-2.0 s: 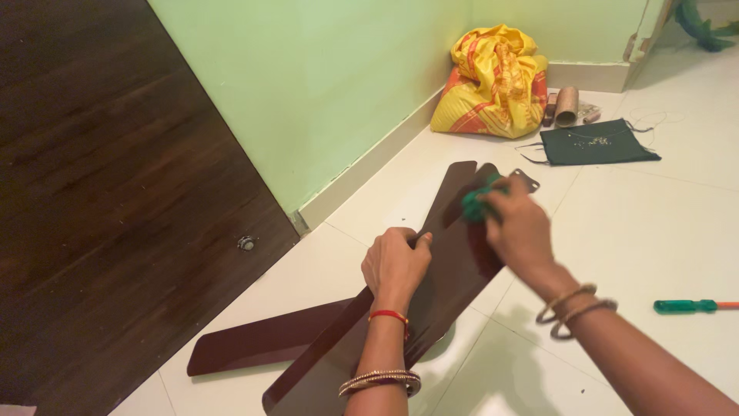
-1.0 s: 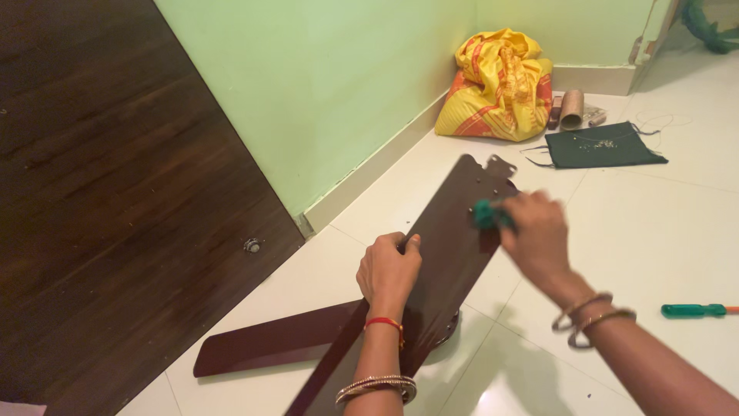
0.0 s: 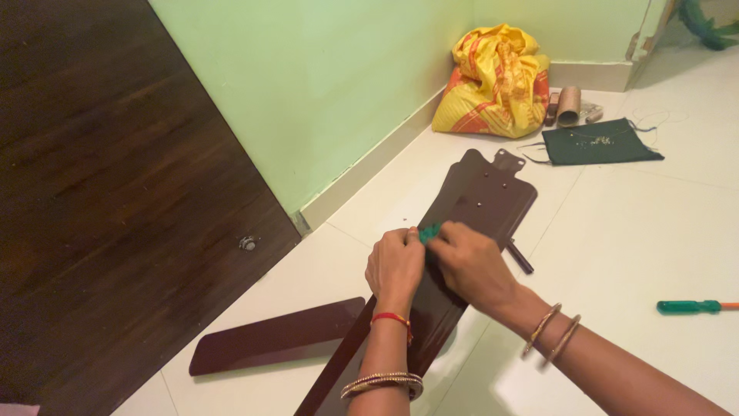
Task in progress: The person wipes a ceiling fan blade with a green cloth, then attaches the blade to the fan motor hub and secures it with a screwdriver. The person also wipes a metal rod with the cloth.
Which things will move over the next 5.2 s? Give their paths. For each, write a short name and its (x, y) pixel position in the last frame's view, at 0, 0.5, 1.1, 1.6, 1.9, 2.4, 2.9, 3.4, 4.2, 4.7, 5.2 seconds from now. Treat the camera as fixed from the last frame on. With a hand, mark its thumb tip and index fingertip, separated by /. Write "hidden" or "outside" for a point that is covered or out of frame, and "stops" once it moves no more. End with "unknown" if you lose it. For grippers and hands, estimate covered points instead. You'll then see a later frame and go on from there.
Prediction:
dark brown ceiling fan blade: (430, 298) (430, 291) (428, 293) (422, 290) (425, 278) (444, 277) (441, 273) (429, 250) (442, 265) (440, 247) (432, 241)
green cleaning cloth: (430, 235) (448, 207) (468, 226) (482, 197) (450, 250) (485, 223) (494, 210) (437, 274) (442, 212) (422, 260) (450, 257)
left hand: (412, 229)/(416, 245) (413, 226)/(415, 242) (408, 230)/(409, 243) (409, 231)/(413, 244) (397, 223)/(400, 235) (420, 227)/(417, 244) (417, 242)/(411, 265) (395, 231)/(398, 259) (410, 224)/(412, 252) (407, 204)/(406, 242) (400, 221)/(406, 246)
right hand: (441, 253)/(431, 242) (452, 227)/(452, 209) (478, 239)/(474, 228) (486, 204)/(489, 197) (454, 260)/(456, 249) (481, 227)/(486, 222) (488, 212)/(494, 201) (461, 289)/(437, 277) (456, 236)/(440, 218) (440, 288)/(417, 270) (463, 272)/(447, 257)

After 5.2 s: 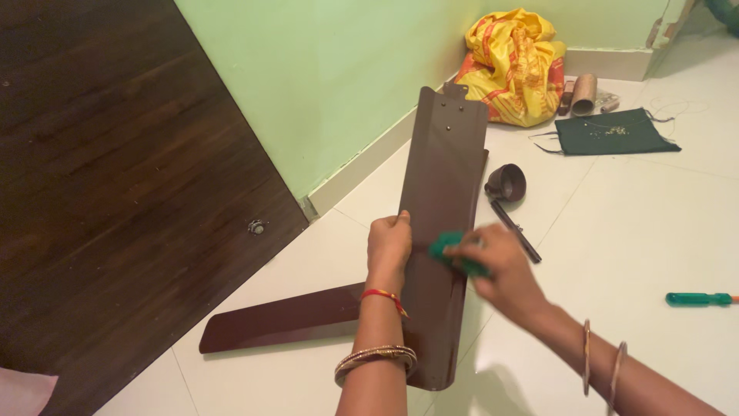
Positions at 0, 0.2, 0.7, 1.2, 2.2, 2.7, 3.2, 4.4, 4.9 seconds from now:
dark brown ceiling fan blade: (436, 233) (442, 236) (471, 222) (458, 222) (447, 220) (443, 217) (425, 206) (459, 235) (455, 250)
green cleaning cloth: (455, 250) (481, 211) (513, 197) (491, 199) (416, 263) (419, 242) (440, 288) (420, 263) (426, 262)
left hand: (405, 213)/(410, 238) (410, 210)/(417, 237) (431, 238)/(413, 236) (428, 229)/(432, 237) (410, 210)/(417, 251) (404, 208)/(413, 240) (391, 212)/(398, 241) (416, 201)/(412, 258) (418, 223)/(411, 276)
right hand: (467, 265)/(451, 249) (478, 219)/(477, 207) (504, 202)/(509, 194) (487, 207)/(497, 196) (427, 284)/(423, 266) (420, 283)/(417, 267) (464, 310)/(444, 299) (440, 286)/(421, 273) (445, 288)/(426, 268)

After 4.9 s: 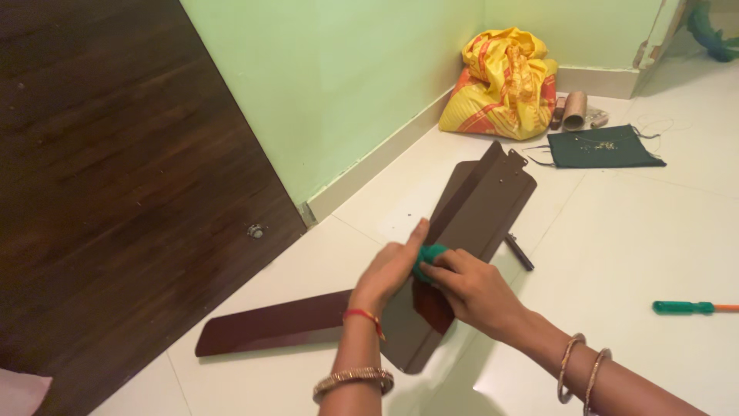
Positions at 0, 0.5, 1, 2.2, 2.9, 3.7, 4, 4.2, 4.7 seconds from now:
dark brown ceiling fan blade: (456, 248) (463, 227) (464, 224) (463, 255) (461, 254) (423, 286) (415, 288) (412, 289) (402, 298)
green cleaning cloth: (428, 259) (440, 238) (445, 231) (510, 199) (533, 184) (460, 201) (435, 240) (457, 195) (438, 244)
left hand: (422, 221)/(413, 273) (433, 201)/(427, 248) (434, 204)/(427, 250) (430, 260)/(426, 259) (407, 259)/(395, 264) (417, 219)/(405, 236) (416, 214)/(408, 241) (418, 211)/(408, 231) (419, 227)/(406, 245)
right hand: (447, 285)/(429, 265) (457, 266)/(436, 247) (464, 263)/(440, 237) (517, 219)/(508, 199) (519, 198)/(527, 188) (455, 233)/(455, 204) (440, 273)/(421, 242) (471, 226)/(453, 197) (456, 253)/(439, 241)

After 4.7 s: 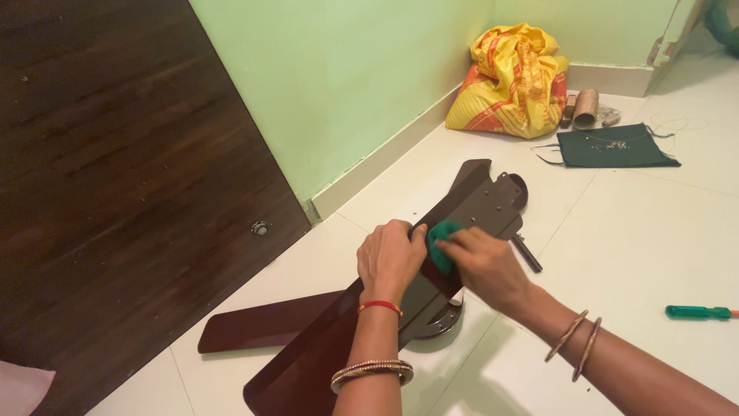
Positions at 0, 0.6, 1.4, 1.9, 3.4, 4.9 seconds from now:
dark brown ceiling fan blade: (404, 298) (402, 288) (410, 280) (414, 278) (422, 278) (416, 271)
green cleaning cloth: (442, 244) (495, 191) (464, 192) (456, 187) (434, 179) (447, 203)
left hand: (423, 226)/(410, 244) (420, 222)/(403, 244) (425, 212)/(411, 240) (416, 210)/(407, 235) (407, 199)/(401, 220) (380, 201)/(392, 229)
right hand: (461, 254)/(443, 241) (496, 219)/(486, 197) (471, 209)/(460, 192) (466, 219)/(445, 195) (442, 218)/(429, 180) (442, 227)/(434, 201)

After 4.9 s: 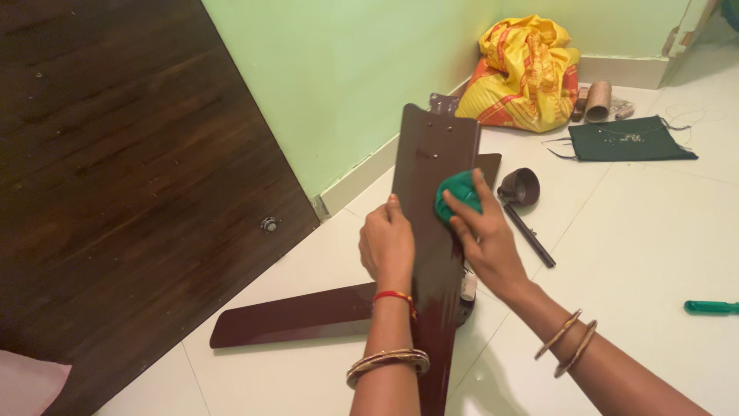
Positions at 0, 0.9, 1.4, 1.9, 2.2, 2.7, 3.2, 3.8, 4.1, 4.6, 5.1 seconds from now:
dark brown ceiling fan blade: (427, 266) (469, 233) (452, 231) (455, 219) (439, 230) (422, 222) (463, 240) (460, 266) (484, 270) (470, 262) (428, 232)
green cleaning cloth: (458, 196) (512, 191) (485, 245) (486, 215) (484, 276) (511, 301) (469, 230) (428, 329) (471, 217) (450, 232) (439, 307)
left hand: (391, 195)/(402, 223) (440, 222)/(442, 243) (426, 222)/(430, 242) (427, 208)/(430, 224) (412, 222)/(419, 240) (395, 222)/(410, 234) (416, 200)/(435, 237) (420, 213)/(421, 224) (436, 209)/(433, 231) (423, 212)/(431, 232) (399, 231)/(408, 227)
right hand: (453, 221)/(446, 194) (502, 192)/(508, 187) (475, 249)/(478, 244) (474, 208)/(474, 203) (470, 271)/(469, 274) (500, 308)/(496, 303) (487, 236)/(466, 207) (460, 364)/(431, 348) (495, 245)/(470, 231) (478, 264)/(451, 248) (459, 331)/(448, 325)

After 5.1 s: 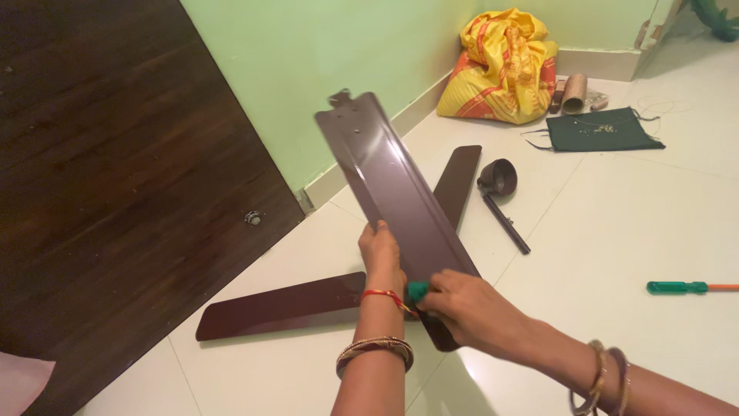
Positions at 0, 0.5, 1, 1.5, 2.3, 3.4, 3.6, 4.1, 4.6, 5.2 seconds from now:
dark brown ceiling fan blade: (409, 222) (385, 213) (411, 237) (434, 257) (435, 246) (440, 199) (434, 200) (508, 147) (505, 161) (508, 163)
green cleaning cloth: (418, 291) (422, 268) (434, 231) (468, 188) (549, 171) (500, 257) (530, 294) stops
left hand: (381, 222)/(390, 218) (366, 219)/(374, 218) (373, 212)/(384, 230) (427, 219)/(417, 231) (421, 229)/(411, 226) (417, 186)/(411, 198) (412, 185)/(412, 202) (482, 143)/(461, 153) (433, 120)/(441, 133) (445, 137)/(450, 141)
right hand: (437, 313)/(426, 308) (437, 299)/(427, 288) (453, 259)/(440, 250) (478, 218)/(462, 196) (554, 183)/(551, 172) (497, 229)/(501, 256) (520, 238)/(539, 235) (512, 155)/(507, 150) (557, 186)/(525, 157) (520, 205)/(506, 134)

